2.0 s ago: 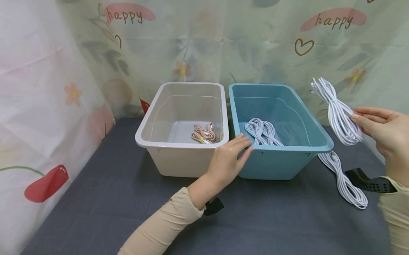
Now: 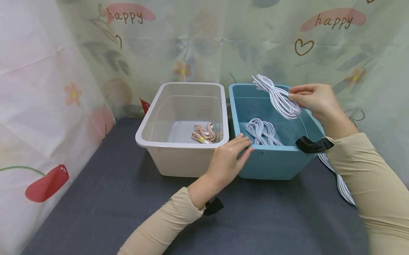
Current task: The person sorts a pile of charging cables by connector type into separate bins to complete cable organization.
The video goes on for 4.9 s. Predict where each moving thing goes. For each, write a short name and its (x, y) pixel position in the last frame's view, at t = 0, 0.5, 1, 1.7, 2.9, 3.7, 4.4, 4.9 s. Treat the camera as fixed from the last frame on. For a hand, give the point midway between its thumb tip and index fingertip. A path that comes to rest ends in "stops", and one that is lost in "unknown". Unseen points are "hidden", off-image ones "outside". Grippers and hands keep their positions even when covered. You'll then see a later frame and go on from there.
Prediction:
coiled white charging cable: (277, 97) (268, 98) (260, 103) (257, 107) (251, 129) stops
right hand: (283, 94) (274, 95) (266, 99) (263, 102) (272, 99) (302, 113) (337, 130) (343, 150)

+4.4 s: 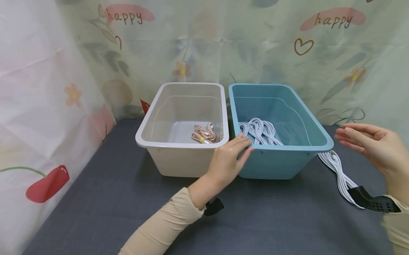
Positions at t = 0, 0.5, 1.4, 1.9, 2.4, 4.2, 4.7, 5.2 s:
coiled white charging cable: (341, 176) (341, 176) (341, 176) (341, 176) (341, 176) (343, 155) (349, 145) (354, 135)
right hand: (337, 129) (343, 150) (344, 169) (349, 175) (348, 180) (356, 162) (364, 153) (371, 144)

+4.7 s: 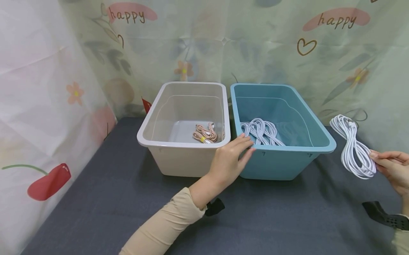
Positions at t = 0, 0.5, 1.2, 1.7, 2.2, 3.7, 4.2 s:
coiled white charging cable: (353, 146) (357, 136) (354, 121) (337, 111) (313, 97) (273, 102) (270, 102)
right hand: (366, 154) (373, 145) (372, 129) unknown

